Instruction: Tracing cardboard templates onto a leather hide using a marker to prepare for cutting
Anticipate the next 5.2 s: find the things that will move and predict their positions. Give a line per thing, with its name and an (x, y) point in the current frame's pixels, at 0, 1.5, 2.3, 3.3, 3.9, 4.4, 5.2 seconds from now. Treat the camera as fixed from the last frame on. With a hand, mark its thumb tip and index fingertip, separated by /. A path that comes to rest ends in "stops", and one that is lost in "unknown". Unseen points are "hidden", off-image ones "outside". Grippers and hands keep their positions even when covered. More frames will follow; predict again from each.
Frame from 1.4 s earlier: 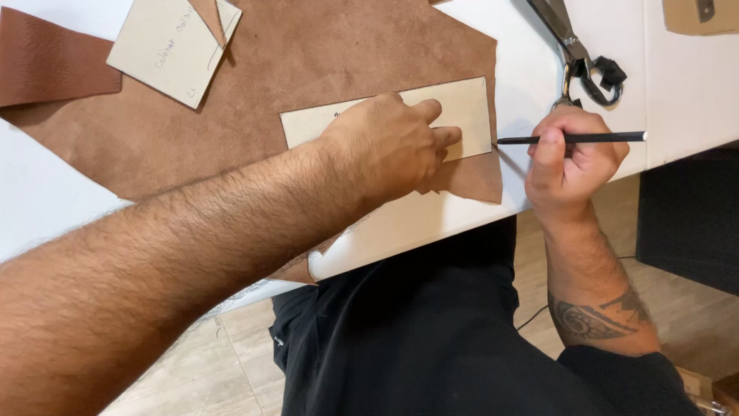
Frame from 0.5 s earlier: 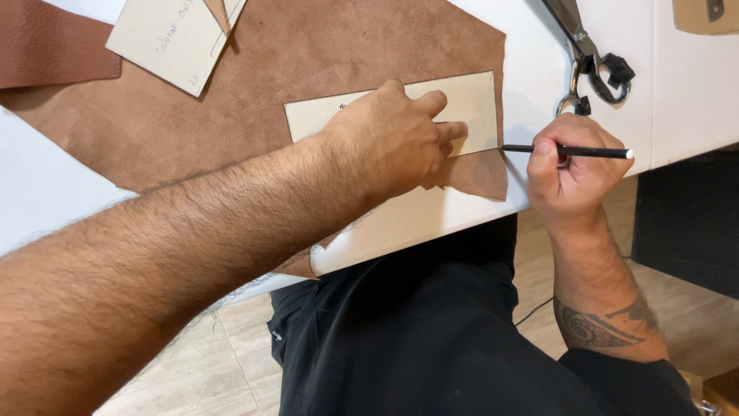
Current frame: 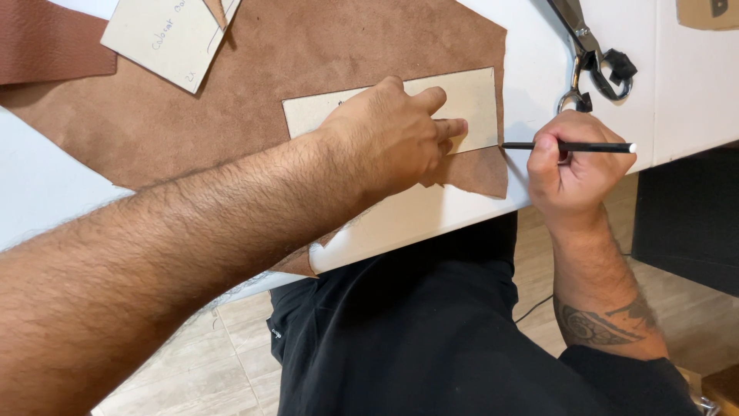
black marker pen: (569, 147) (388, 194) (584, 168) (659, 78) (660, 70) (661, 72) (667, 70)
long cardboard template marked P1: (391, 116) (404, 124) (410, 118) (405, 117) (403, 120) outside outside
left hand: (396, 173)/(449, 146) (385, 152)/(403, 133) (372, 165)/(393, 107) (411, 178)/(429, 65) (388, 158)/(428, 99) outside (149, 204)/(123, 199)
right hand: (547, 129)/(542, 147) (354, 202)/(358, 190) (566, 171)/(554, 159) (673, 57)/(702, 55) (664, 61)/(694, 58) (669, 65)/(694, 59) (681, 60)/(701, 57)

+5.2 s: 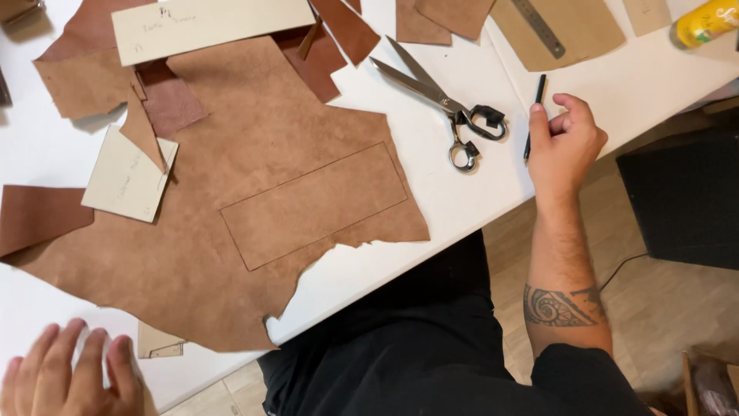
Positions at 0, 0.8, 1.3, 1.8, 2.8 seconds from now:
black marker pen: (535, 116) (533, 136) (533, 136) hidden hidden
long cardboard template with handwriting: (647, 14) outside (503, 70) (263, 277) (31, 357)
small notched cardboard template: (158, 340) (150, 358) (156, 356) (65, 392) (32, 374)
small rectangular cardboard template: hidden hidden hidden (69, 392) (32, 376)
large brown leather hide: (237, 179) (237, 179) (237, 179) (237, 179) (229, 195)
left hand: (122, 333)/(102, 333) (168, 391)/(155, 360) (188, 380)/(165, 357) (107, 400)/(71, 401) outside
right hand: (537, 109)/(550, 103) outside unknown

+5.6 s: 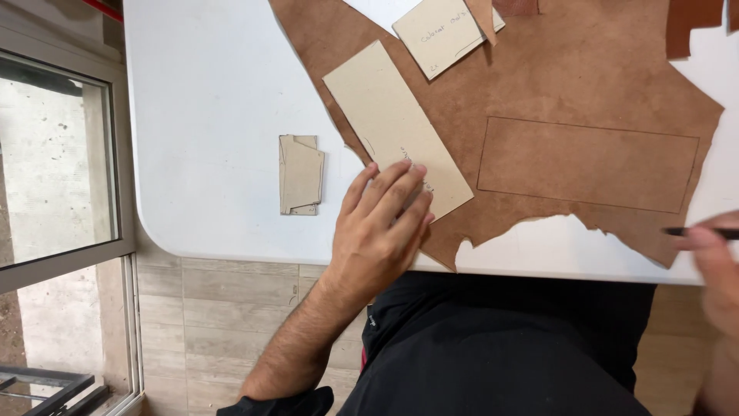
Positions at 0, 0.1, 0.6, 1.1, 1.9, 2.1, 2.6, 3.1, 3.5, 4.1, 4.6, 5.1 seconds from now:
black marker pen: (710, 233) (664, 259) (524, 251) (524, 246) (505, 210) (473, 153) (426, 75) (419, 67) (419, 55) outside outside outside
left hand: (430, 207)/(427, 194) (426, 198)/(428, 185) (458, 206)/(432, 183) (459, 205)/(433, 182) (422, 203)/(411, 135) (421, 194)/(409, 128) (408, 175)/(389, 114) (406, 171)/(386, 117) (406, 173)/(385, 115) (409, 169)/(389, 110) stops
right hand: (659, 231)/(688, 225) (610, 233)/(625, 233) (498, 222)/(504, 224) (495, 216)/(501, 220) (475, 183)/(480, 188) (445, 132)/(448, 137) (395, 62)/(401, 64) (391, 53)/(396, 55) (390, 36)/(393, 38) (376, 4)/(384, 15) (375, 11)/(385, 20) (368, 12)/(377, 23)

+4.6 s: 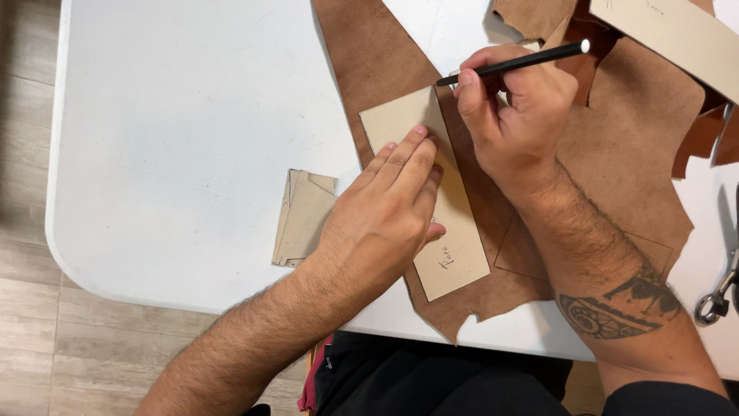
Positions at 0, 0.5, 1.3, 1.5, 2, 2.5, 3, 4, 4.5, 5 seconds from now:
black marker pen: (514, 64) (511, 65) (433, 80) (435, 79) (431, 82) (427, 84) (421, 95) (407, 102) (562, 345) (500, 353)
left hand: (435, 231)/(434, 168) (437, 233)/(434, 166) (443, 230)/(436, 170) (444, 231)/(433, 184) (444, 231)/(434, 179) (443, 230)/(434, 173) (440, 227)/(432, 175) (441, 226)/(434, 171) (438, 226)/(442, 162) (437, 234)/(441, 163)
right hand: (467, 64)/(465, 72) (462, 64)/(458, 74) (388, 91)/(387, 96) (388, 89)/(388, 93) (385, 93)/(385, 95) (381, 94)/(381, 99) (377, 101)/(381, 105) (381, 125)/(377, 130) (513, 317)/(511, 313) (466, 331)/(465, 328)

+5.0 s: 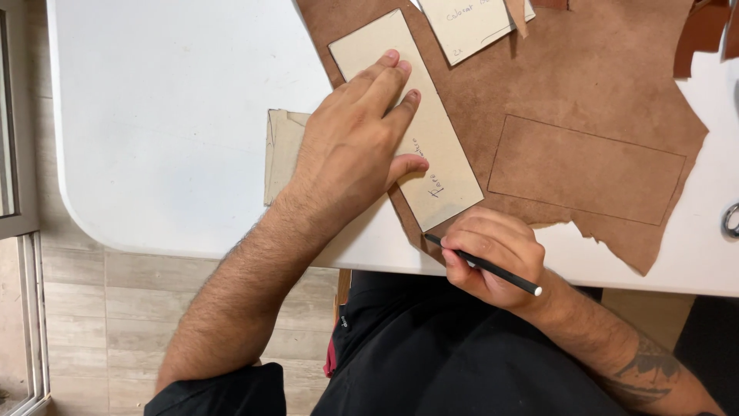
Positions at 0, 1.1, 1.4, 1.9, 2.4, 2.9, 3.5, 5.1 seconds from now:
black marker pen: (483, 265) (389, 169) (384, 143) (611, 232) (567, 226) (556, 230) (553, 215) (486, 252)
long cardboard template with handwriting: (408, 120) (409, 107) (411, 102) (402, 122) (393, 120) (392, 124) (392, 126) (394, 130)
left hand: (420, 170)/(413, 92) (335, 78)/(410, 64) (377, 88)/(404, 64) (435, 178)/(412, 97) (438, 192)/(419, 111) stops
right hand: (446, 247)/(448, 247) (367, 149)/(368, 142) (358, 123)/(365, 119) (565, 217)/(558, 220) (528, 206)/(526, 209) (522, 208)/(520, 209) (514, 198)/(515, 208) (448, 237)/(451, 243)

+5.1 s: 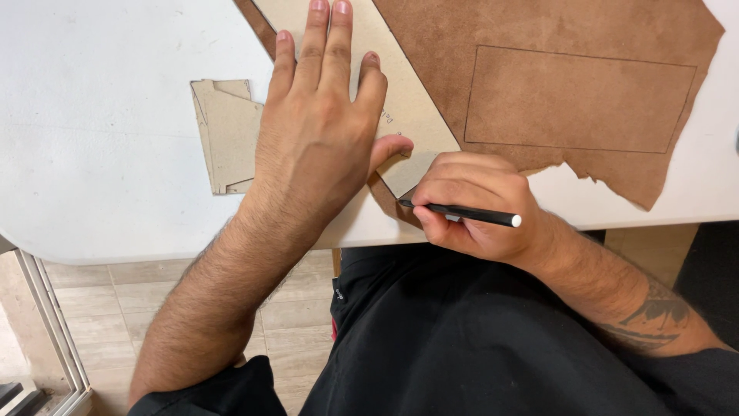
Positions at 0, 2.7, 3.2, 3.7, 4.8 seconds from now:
black marker pen: (460, 213) hidden hidden outside outside
long cardboard template with handwriting: (356, 81) outside stops
small notched cardboard template: (229, 136) (247, 136) (338, 102) (689, 35) (643, 37)
left hand: (409, 152)/(372, 58) (260, 174)/(215, 65) (342, 149)/(359, 29) (623, 47)/outside (601, 62)/(659, 16)

